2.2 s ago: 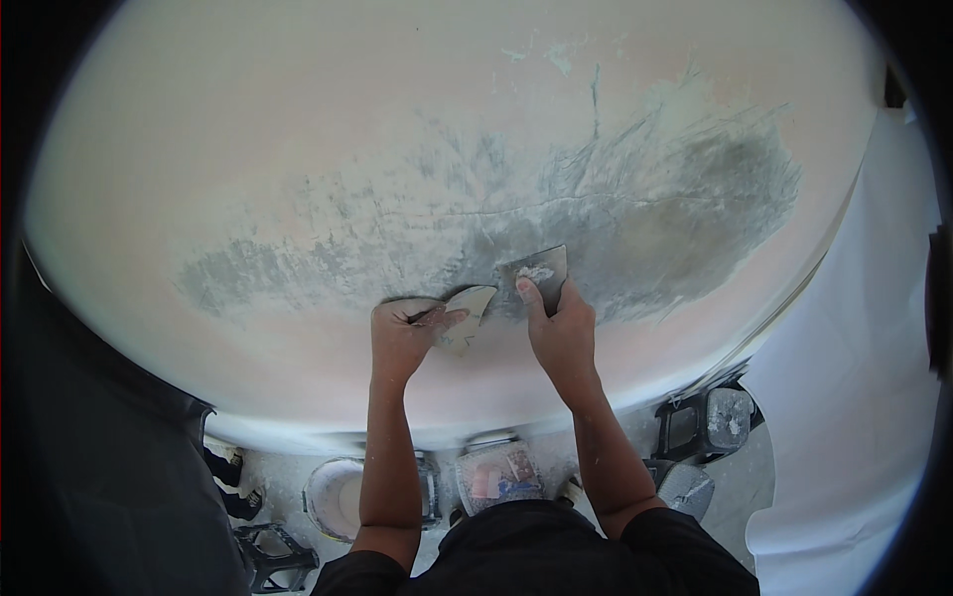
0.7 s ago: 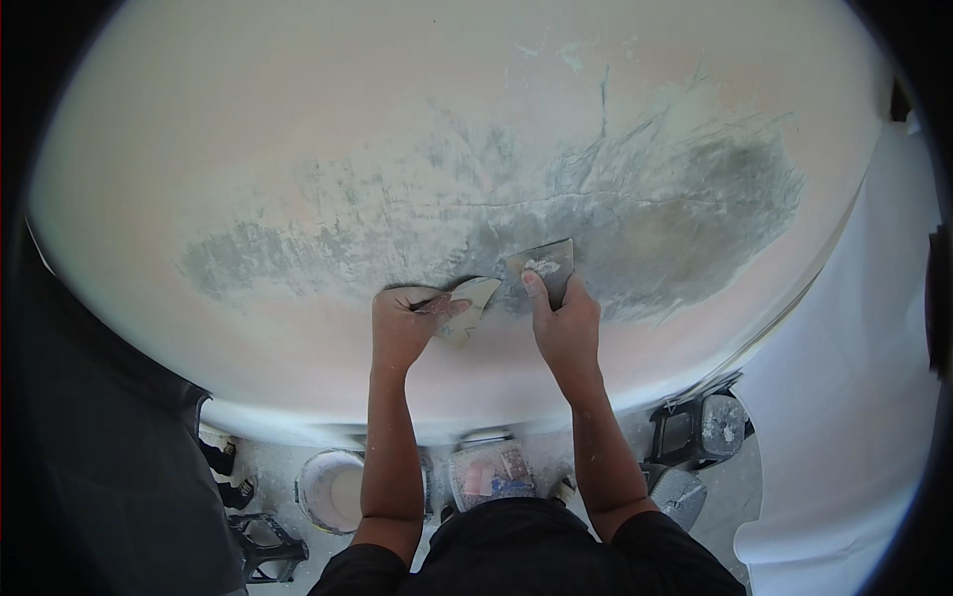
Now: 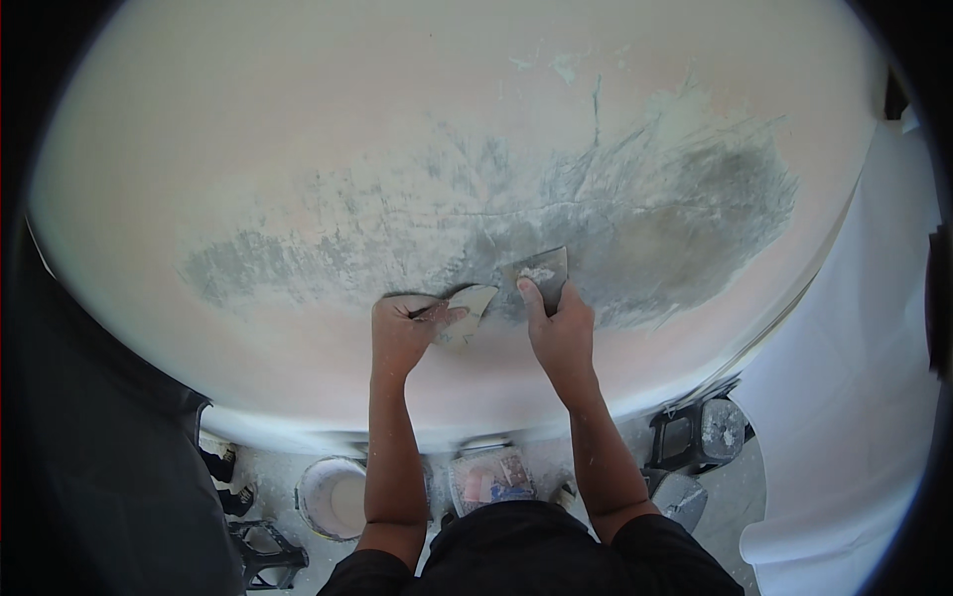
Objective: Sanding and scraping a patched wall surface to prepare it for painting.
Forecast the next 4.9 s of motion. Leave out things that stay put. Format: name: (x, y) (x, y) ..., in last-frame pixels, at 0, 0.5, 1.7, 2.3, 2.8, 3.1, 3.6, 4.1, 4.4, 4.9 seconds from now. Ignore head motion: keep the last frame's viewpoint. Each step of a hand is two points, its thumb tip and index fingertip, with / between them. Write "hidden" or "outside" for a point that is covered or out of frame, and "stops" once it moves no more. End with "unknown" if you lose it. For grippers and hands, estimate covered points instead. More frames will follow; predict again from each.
folded beige sandpaper: (466, 313) (467, 313) (466, 311) (466, 313) (485, 294) (481, 301) (479, 287) (485, 276) (497, 303) (503, 335)
metal putty knife: (543, 277) (542, 280) (535, 272) (539, 273) (602, 354) (627, 373) (598, 372) (567, 296) (570, 301) (579, 336)
left hand: (459, 313)/(452, 309) (460, 314)/(452, 308) (460, 313)/(433, 323) (457, 312)/(426, 329) (476, 284)/(451, 297) (480, 278)/(459, 300) (481, 275)/(463, 298) (478, 262)/(458, 282) (502, 292)/(477, 300) (519, 325)/(480, 273)
right hand: (522, 282)/(542, 296) (521, 286)/(542, 298) (519, 282)/(545, 293) (518, 286)/(544, 296) (590, 353)/(596, 350) (618, 373)/(623, 372) (588, 376)/(594, 372) (551, 301)/(566, 305) (556, 307)/(570, 314) (566, 337)/(575, 343)

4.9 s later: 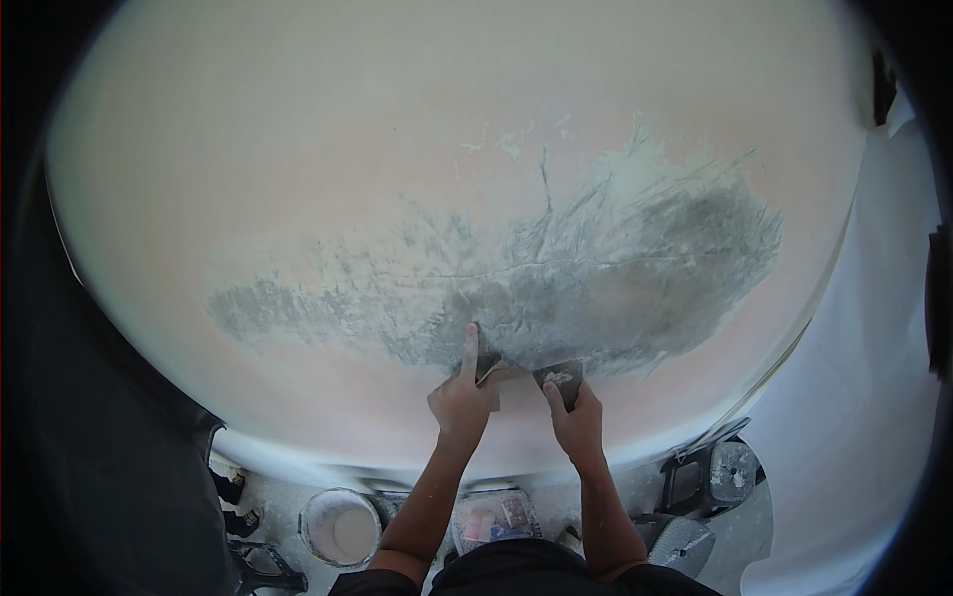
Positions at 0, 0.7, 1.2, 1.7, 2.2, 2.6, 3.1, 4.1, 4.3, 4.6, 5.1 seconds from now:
folded beige sandpaper: (490, 381) (507, 313) (532, 279) (612, 238) (600, 272) (590, 277) (595, 337) (566, 342) stops
metal putty knife: (563, 383) (614, 268) (614, 280) (668, 322) (692, 317) (697, 325) (677, 349) (628, 272) stops
left hand: (507, 372)/(469, 324) (501, 301)/(479, 296) (536, 258)/(509, 263) (608, 236)/(579, 267) (589, 243)/(565, 273) (600, 269)/(567, 271) (595, 332)/(582, 253) (568, 332)/(562, 264) stops
right hand: (549, 384)/(560, 389) (601, 265)/(609, 281) (601, 277)/(611, 299) (658, 322)/(657, 338) (682, 320)/(681, 325) (686, 330)/(687, 335) (665, 349)/(664, 351) (610, 276)/(618, 295) stops

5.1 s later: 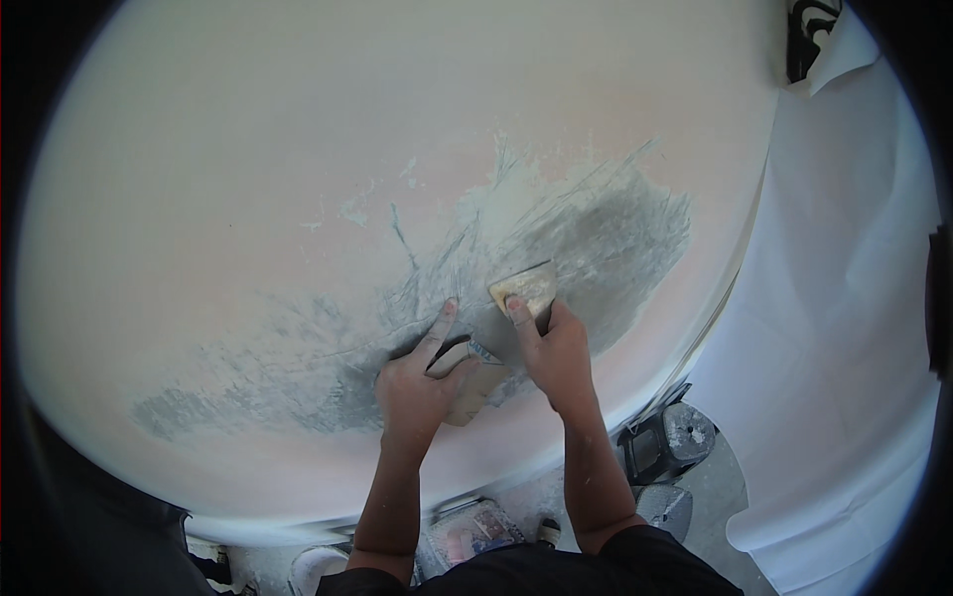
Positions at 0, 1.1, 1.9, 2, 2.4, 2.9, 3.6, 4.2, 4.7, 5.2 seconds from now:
folded beige sandpaper: (471, 381) (468, 384) (463, 386) (466, 386) (462, 387) (461, 387) (465, 386) (468, 396) (450, 431) (431, 444)
metal putty knife: (529, 292) (521, 297) (516, 300) (516, 310) (523, 290) (523, 288) (522, 303) (526, 299) (516, 310) (514, 301)
left hand: (472, 368)/(442, 305) (476, 373)/(450, 306) (469, 378)/(441, 305) (469, 379)/(442, 306) (467, 377)/(442, 305) (466, 380)/(440, 308) (469, 378)/(440, 303) (471, 385)/(440, 312) (455, 420)/(408, 350) (426, 435)/(374, 370)

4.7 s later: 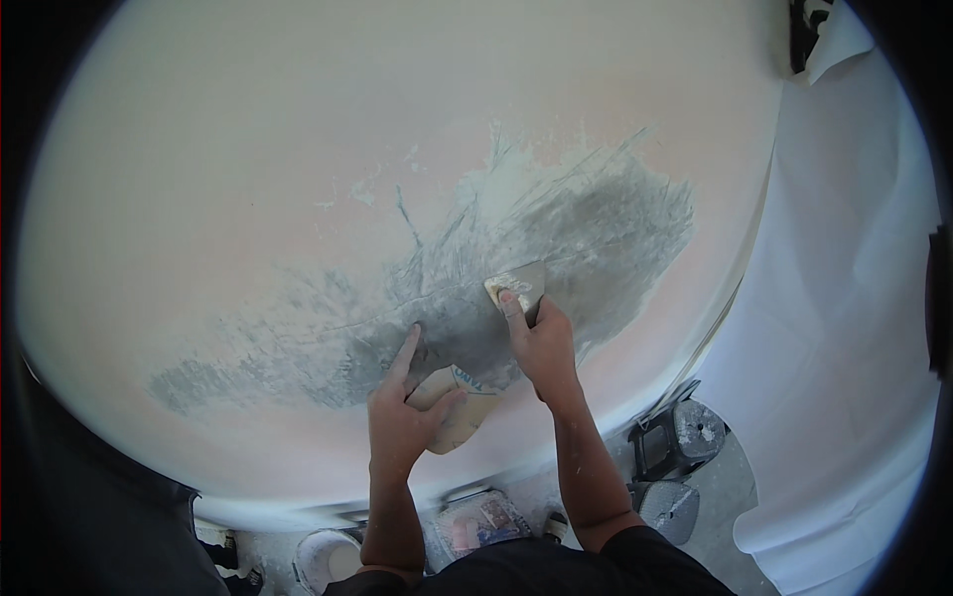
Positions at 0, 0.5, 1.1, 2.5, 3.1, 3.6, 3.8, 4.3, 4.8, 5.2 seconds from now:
folded beige sandpaper: (453, 407) (435, 421) (434, 430) (459, 424) (438, 411) (432, 399) (432, 397) (427, 401) (435, 390) (447, 346)
metal putty knife: (520, 292) (518, 284) (555, 267) (536, 278) (526, 279) (535, 278) (534, 274) (534, 260) (531, 257) (530, 265)
left hand: (459, 397)/(415, 328) (431, 412)/(383, 347) (433, 419)/(397, 362) (465, 410)/(449, 381) (441, 400)/(426, 375) (431, 382)/(420, 368) (432, 380)/(421, 366) (428, 384)/(419, 372) (433, 374)/(422, 362) (442, 326)/(426, 310)
right hand: (502, 295)/(517, 313) (499, 290)/(513, 309) (533, 268)/(542, 289) (523, 295)/(537, 254) (508, 294)/(520, 260) (515, 294)/(525, 264) (511, 292)/(522, 262) (511, 285)/(522, 252) stops

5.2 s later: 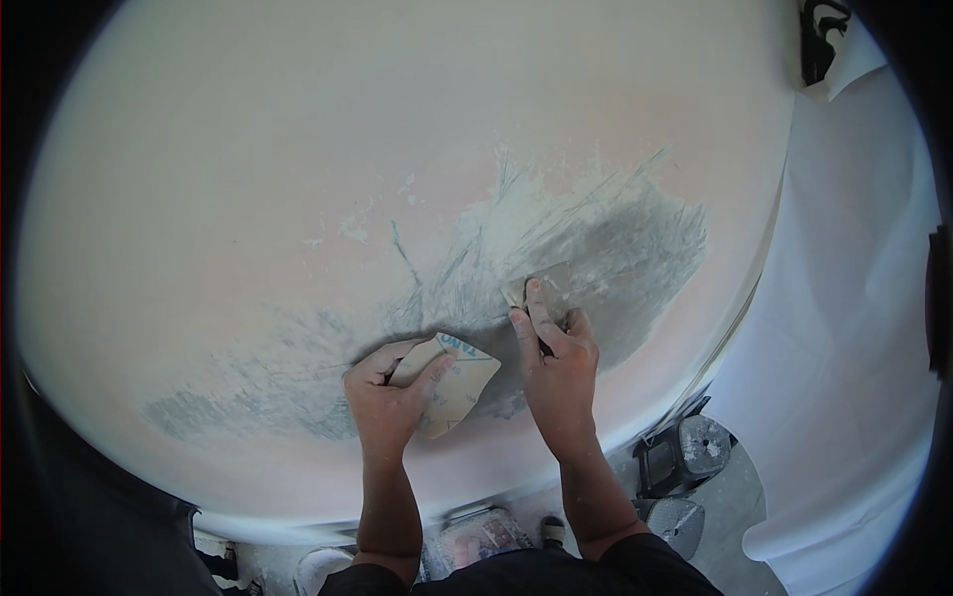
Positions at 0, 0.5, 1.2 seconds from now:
left hand: (444, 361)/(427, 344) (445, 366)/(430, 348) (424, 361)/(408, 346)

